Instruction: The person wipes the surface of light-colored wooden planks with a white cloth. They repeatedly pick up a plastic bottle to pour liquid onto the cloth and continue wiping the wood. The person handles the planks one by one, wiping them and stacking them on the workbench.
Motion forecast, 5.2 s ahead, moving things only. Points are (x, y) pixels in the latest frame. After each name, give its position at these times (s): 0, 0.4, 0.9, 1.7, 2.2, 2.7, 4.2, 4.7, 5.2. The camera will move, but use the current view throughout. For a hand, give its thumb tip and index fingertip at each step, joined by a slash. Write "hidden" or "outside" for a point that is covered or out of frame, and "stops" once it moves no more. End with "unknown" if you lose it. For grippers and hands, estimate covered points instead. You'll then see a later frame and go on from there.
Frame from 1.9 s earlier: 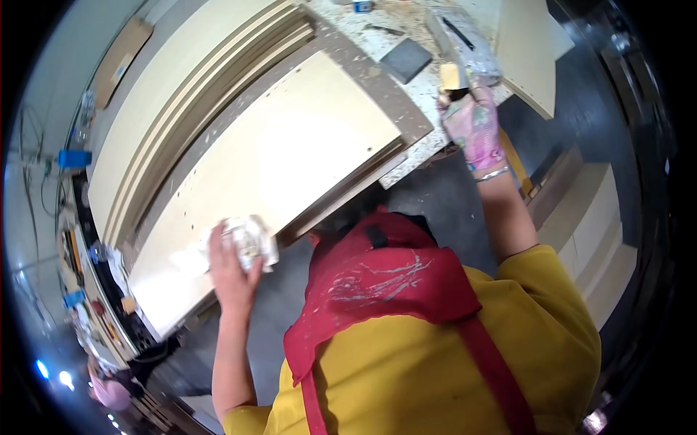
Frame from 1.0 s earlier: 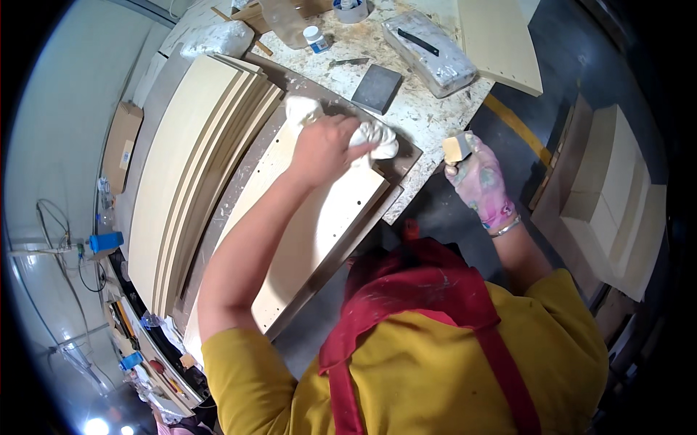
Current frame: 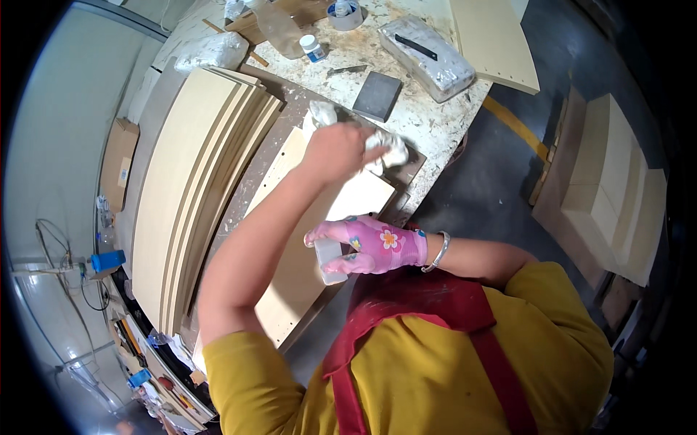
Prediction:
white cloth: (368, 141) (240, 151) (201, 399) (188, 334) (184, 346) stops
small gray and yellow sanding block: (331, 259) (343, 235) (344, 210) (281, 225) (277, 224) (183, 335) hidden hidden hidden
stack of light wooden planks: (300, 234) (300, 234) (300, 234) (300, 234) (300, 234) (281, 267) (317, 272) (300, 266) (304, 275)
left hand: (385, 150)/(363, 140) (234, 157)/(244, 160) (191, 409)/(185, 398) (173, 338)/(179, 335) (201, 345)/(200, 341) (196, 339)/(201, 333) (201, 359)/(212, 351) (221, 379)/(231, 376) (233, 389)/(243, 379)
right hand: (330, 270)/(310, 240) (338, 242)/(323, 217) (342, 196)/(325, 178) (287, 216)/(275, 202) (285, 215)/(271, 202) (172, 329)/(175, 322) (330, 169)/(336, 123) (322, 136)/(334, 130) (350, 151)/(336, 135)

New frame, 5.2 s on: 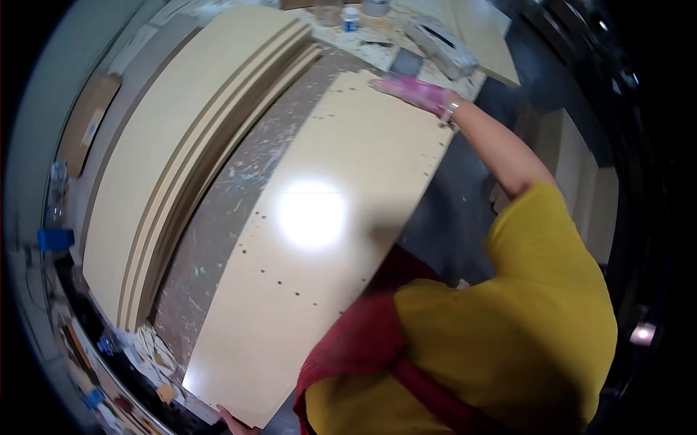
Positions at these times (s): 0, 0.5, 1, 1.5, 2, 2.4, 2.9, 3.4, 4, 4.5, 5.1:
stack of light wooden planks: (300, 250) (317, 268) (304, 270) (290, 267) (246, 275) (216, 276) (192, 245) (170, 259) (229, 172) (237, 154) (305, 204)
left hand: (215, 405)/(224, 391) (234, 422)/(244, 404) (323, 349)/(318, 338) (344, 345)/(330, 333) (256, 356)/(271, 340) (211, 342)/(233, 333) (158, 413)/(152, 394) (122, 362)/(120, 339) (127, 297)/(134, 279) (136, 283)/(143, 268) (138, 314)/(140, 300)
right hand: (392, 98)/(371, 88) (377, 68)/(373, 54) (244, 246)/(248, 225) (246, 244)/(258, 226) (217, 226)/(211, 229) (274, 296)/(187, 285) (211, 259)/(148, 249) (209, 234)/(155, 195) (242, 33)/(229, 9) outside/(315, 8) (415, 46)/(395, 49)

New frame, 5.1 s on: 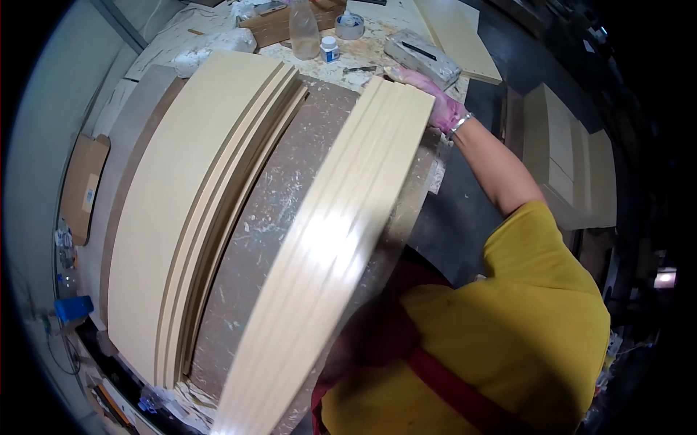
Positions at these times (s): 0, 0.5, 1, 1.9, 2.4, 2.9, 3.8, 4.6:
white cloth: (194, 402) (194, 402) (194, 402) (190, 392) (160, 367) (182, 241) (287, 199) (302, 183)
stack of light wooden planks: (325, 248) (294, 323) (289, 316) (281, 357) (294, 262) (313, 280) stops
left hand: (180, 375)/(179, 361) outside/(211, 429) outside/(225, 429) (195, 392)/(178, 385) (150, 388)/(135, 372) (154, 235)/(151, 221) (276, 194)/(262, 178) (241, 212)/(245, 205)
right hand: (399, 71)/(380, 77) (416, 67)/(405, 64) unknown

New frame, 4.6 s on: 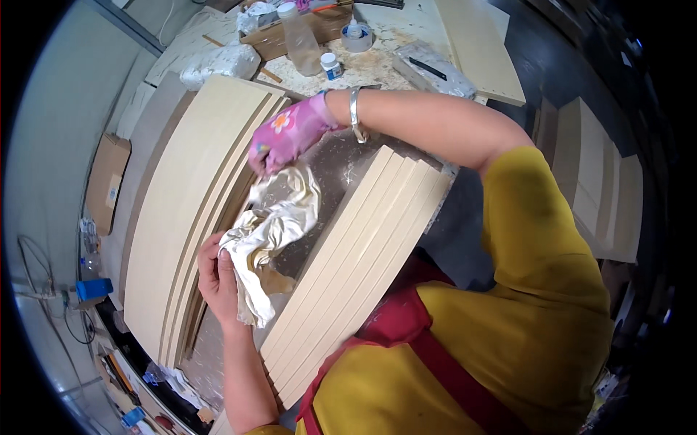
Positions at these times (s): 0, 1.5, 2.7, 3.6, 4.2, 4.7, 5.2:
white cloth: (270, 234) (335, 98) (326, 145) stops
stack of light wooden planks: (343, 277) (288, 333) (316, 264) (332, 259) (322, 275) (333, 261) (321, 282)
clear plastic bottle with white cap: (301, 42) (301, 42) (301, 42) (287, 17) (378, 98) (368, 90) (371, 92)
left hand: (222, 252)/(227, 244) (314, 273)/(305, 233) (305, 293)/(289, 249) (309, 297)/(291, 251) (303, 329)/(259, 296) (316, 347)/(260, 301) (300, 372)/(241, 337)
right hand: (278, 182)/(265, 185) (362, 56)/(359, 45) (325, 109)/(317, 83) (281, 31)/(294, 4) (392, 106)/(363, 92) (365, 94)/(351, 88) (382, 90)/(362, 80)

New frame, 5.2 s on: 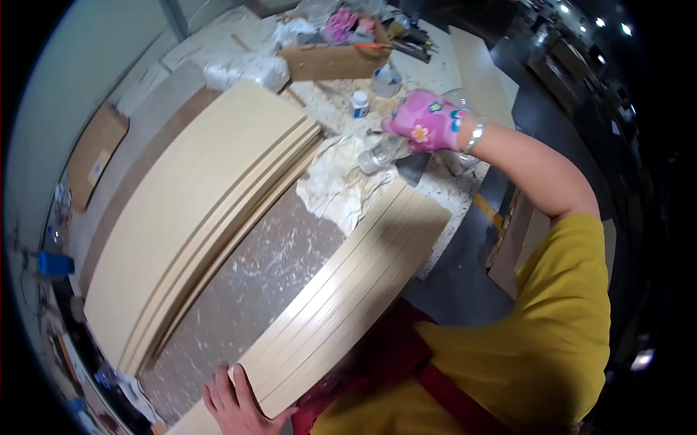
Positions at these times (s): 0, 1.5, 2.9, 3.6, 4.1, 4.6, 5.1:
white cloth: (342, 181) (342, 181) (342, 181) (457, 156) (399, 217) (423, 199) (447, 221)
stack of light wooden planks: (321, 315) (319, 320) (321, 308) (288, 340) (272, 361) (277, 354) (282, 336)
clear plastic bottle with white cap: (408, 141) (413, 145) (320, 83) stops
left hand: (295, 404)/(236, 363) (294, 401)/(244, 368) (290, 407)/(231, 374) (274, 404)/(218, 374) (273, 399)/(220, 373) (271, 398)/(218, 372) (267, 399)/(216, 372)
right hand: (416, 141)/(399, 127) (426, 150)/(405, 133) (366, 123)/(371, 109) (474, 150)/(467, 111) (377, 247)/(374, 235) (396, 228)/(394, 214) (433, 184)/(432, 167)

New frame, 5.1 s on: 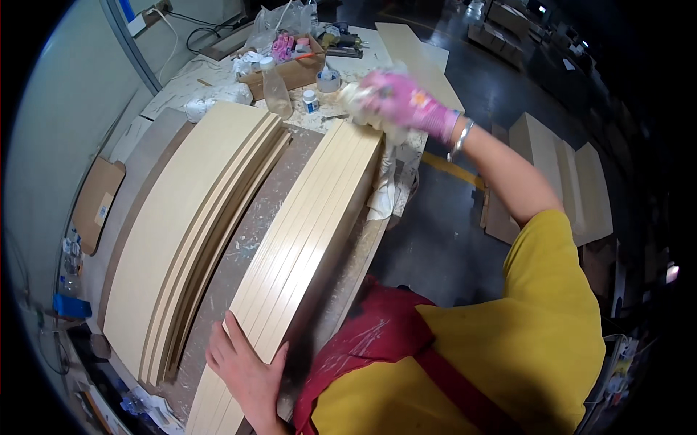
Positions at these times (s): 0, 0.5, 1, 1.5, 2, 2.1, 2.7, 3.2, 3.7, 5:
white cloth: (381, 130) (388, 159) (395, 151) (402, 156) (400, 155) (400, 161) (397, 149) (364, 163) (386, 129) (373, 161)
stack of light wooden planks: (283, 272) (283, 270) (283, 272) (287, 264) (285, 264) (290, 257) (284, 266) (283, 268) (279, 265) (272, 273)
left hand: (281, 350)/(226, 315) (280, 349)/(225, 316) (279, 347)/(225, 314) (279, 351)/(225, 317) (281, 347)/(226, 314) (280, 348)/(225, 315) (277, 349)/(223, 314) (276, 348)/(222, 313) (271, 348)/(217, 314) (269, 342)/(220, 308)
right hand: (366, 114)/(362, 106) (356, 137)/(356, 128) (396, 121)/(388, 116) (395, 124)/(397, 116) (395, 123)/(399, 114) (387, 130)/(389, 120) (372, 137)/(367, 124) (346, 210)/(334, 198) (364, 155)/(363, 149) (330, 223)/(326, 215)

